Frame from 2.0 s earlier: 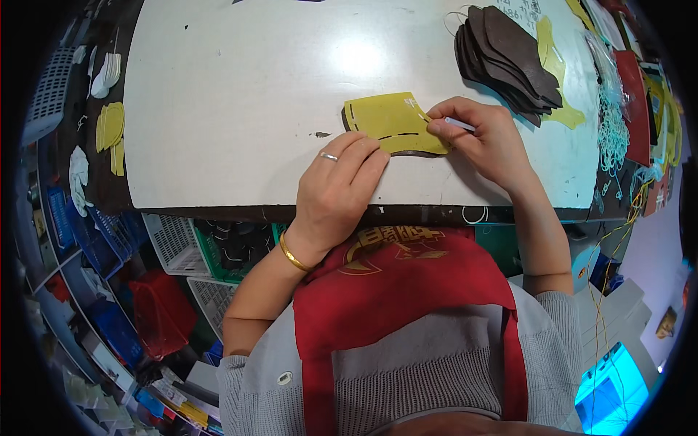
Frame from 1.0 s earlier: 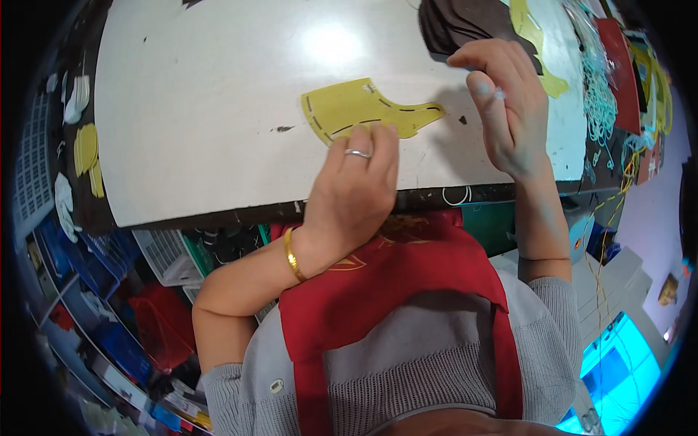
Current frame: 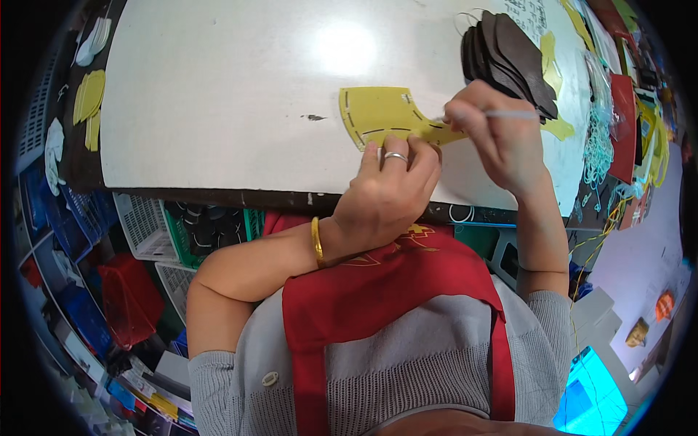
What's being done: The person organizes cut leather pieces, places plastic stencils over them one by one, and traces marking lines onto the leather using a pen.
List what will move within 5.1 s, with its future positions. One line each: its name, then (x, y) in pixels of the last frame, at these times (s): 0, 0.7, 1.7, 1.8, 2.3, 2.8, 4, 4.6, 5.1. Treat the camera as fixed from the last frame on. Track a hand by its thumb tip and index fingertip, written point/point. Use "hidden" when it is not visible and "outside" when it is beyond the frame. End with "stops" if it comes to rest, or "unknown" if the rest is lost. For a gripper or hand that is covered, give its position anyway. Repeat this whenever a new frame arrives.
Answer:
yellow plastic stencil: (387, 116) (385, 115) (431, 98) (400, 113) (383, 118) (383, 119) (386, 116) (380, 119) (438, 97)
thin silver marking pen: (491, 114) (499, 142) (500, 120) (467, 117) (439, 122) (467, 131) (489, 104) (493, 144) (484, 121)
dark brown leather piece: hidden hidden (383, 125) (368, 131) (401, 152) hidden hidden hidden (442, 61)
left hand: (416, 174)/(424, 145) (412, 156)/(433, 133) (364, 153)/(376, 141) (364, 158)/(375, 146) (363, 164)/(386, 139) (372, 169)/(410, 143) (414, 173)/(415, 149) (407, 164)/(425, 141) (401, 122)/(414, 112)
right hand: (434, 117)/(443, 115) (468, 127)/(483, 127) (481, 115)/(477, 109) (449, 123)/(446, 116) (429, 128)/(430, 119) (457, 135)/(467, 123) (444, 104)/(440, 105) (465, 135)/(479, 136) (479, 125)/(482, 115)

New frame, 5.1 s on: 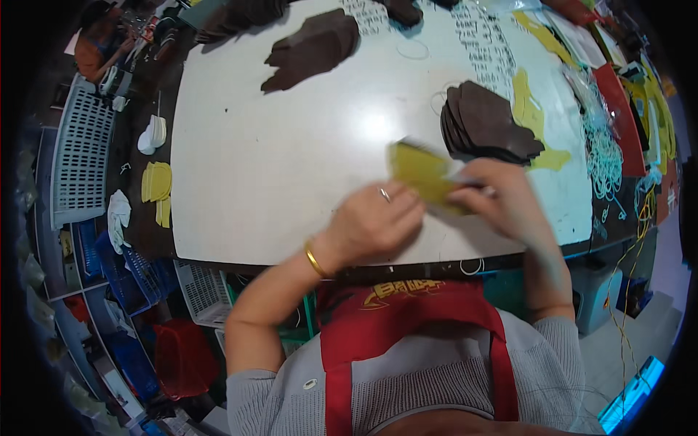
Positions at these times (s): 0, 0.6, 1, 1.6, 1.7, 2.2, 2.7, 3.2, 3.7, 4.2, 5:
yellow plastic stencil: (425, 177) (429, 180) (412, 245) (467, 153) (472, 140) (389, 219) (392, 219) (391, 214) (383, 216) (358, 221) (370, 217)
thin silver marking pen: (467, 184) (475, 193) (424, 198) (493, 140) (505, 133) (415, 190) (407, 184) (435, 192) (418, 182) (368, 199) (413, 219)
dark brown leather piece: (420, 147) (490, 121) (490, 121) hidden hidden hidden hidden hidden hidden hidden hidden
dark brown leather piece: hidden hidden (331, 159) (321, 151) (369, 176) (355, 220) hidden hidden hidden hidden hidden
loose pile of brown leather pieces: (314, 49) (341, 89) (337, 124) stops
left hand: (401, 204)/(408, 194) (346, 68)/(323, 42) (392, 226)/(402, 193) (330, 163)/(341, 151) (363, 199)/(375, 188) (393, 267)/(384, 239) (382, 254)/(381, 232) (369, 246)/(386, 226) (393, 259)/(395, 229) (412, 262)/(404, 242) (406, 260)/(400, 241)
right hand: (462, 189)/(465, 180) (463, 193)/(460, 192) (423, 200)/(411, 187) (482, 146)/(481, 135) (484, 140)/(482, 128) (398, 200)/(395, 188) (394, 196)/(389, 182) (422, 200)/(422, 180) (394, 184)/(397, 189) (339, 216)/(353, 204) (385, 223)/(399, 216)

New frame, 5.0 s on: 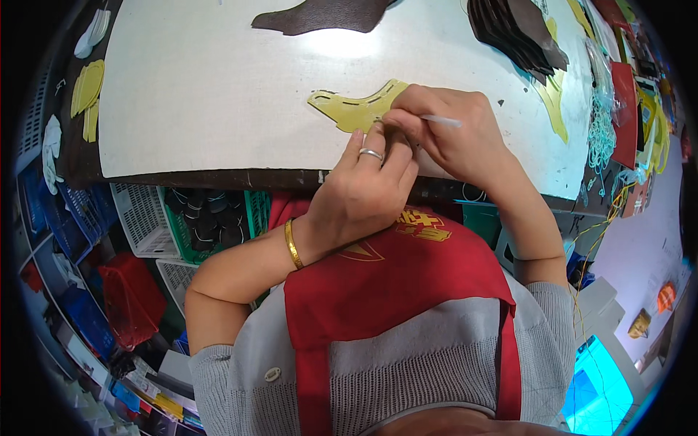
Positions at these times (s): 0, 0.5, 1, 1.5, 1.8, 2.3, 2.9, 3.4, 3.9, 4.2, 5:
yellow plastic stencil: (365, 109) (390, 113) (396, 108) (402, 105) (402, 105) (402, 105) (402, 105) (403, 112) (468, 94) (475, 83) (387, 101)
thin silver marking pen: (431, 119) (493, 113) (502, 111) (492, 127) (491, 124) (490, 107) (467, 114) (496, 116) (514, 88) (527, 82) (435, 86)
dark brown leather piece: hidden hidden hidden hidden hidden hidden hidden hidden (487, 111) (487, 74) (487, 74)
dark brown leather piece: (327, 15) (327, 15) (327, 15) (327, 15) (327, 15) (327, 15) (327, 15) (327, 15) (332, 14) (388, 99) hidden
left hand: (405, 172)/(399, 147) (392, 164)/(404, 140) (399, 146)/(404, 128) (422, 141)/(425, 161) (415, 143)/(425, 136) (404, 138)/(409, 133) (392, 126)/(396, 114) (390, 136)/(393, 117) (371, 87)/(379, 58) (375, 149)/(387, 111) (380, 164)/(371, 119)
right hand: (393, 116)/(409, 113) (452, 99)/(464, 105) (495, 92)/(466, 112) (485, 119)/(457, 129) (470, 110)/(444, 123) (471, 98)/(443, 113) (446, 100)/(424, 133) (462, 94)/(441, 87) (501, 90)/(497, 86) (518, 78)/(512, 73) (416, 82)/(418, 78)

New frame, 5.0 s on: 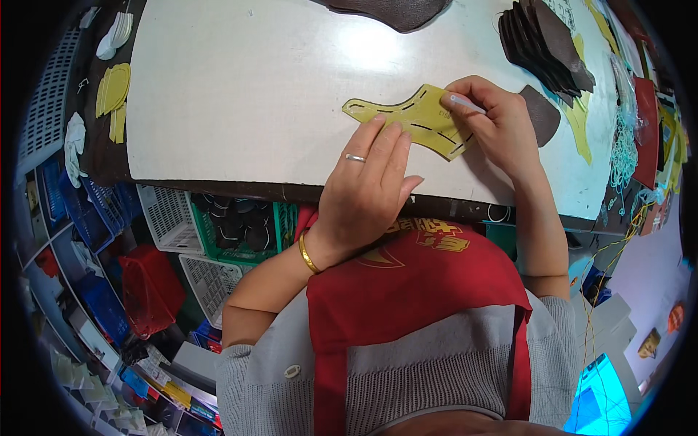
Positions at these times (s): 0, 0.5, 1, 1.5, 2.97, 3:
yellow plastic stencil: (420, 119) (423, 113) (423, 116) (365, 111) (423, 112) (422, 115)
thin silver marking pen: (467, 105) (476, 93) (528, 81) (415, 118) (525, 66) (543, 69)
left hand: (411, 181)/(404, 137) (390, 155)/(413, 130) (422, 172)/(433, 142) (434, 180)/(439, 154) (423, 177)/(437, 147) (422, 178)/(437, 147)
right hand: (449, 100)/(450, 96) (460, 110)/(468, 95) (480, 74)/(479, 68) (387, 108)/(391, 96) (528, 55)/(496, 61) (538, 51)/(508, 52)

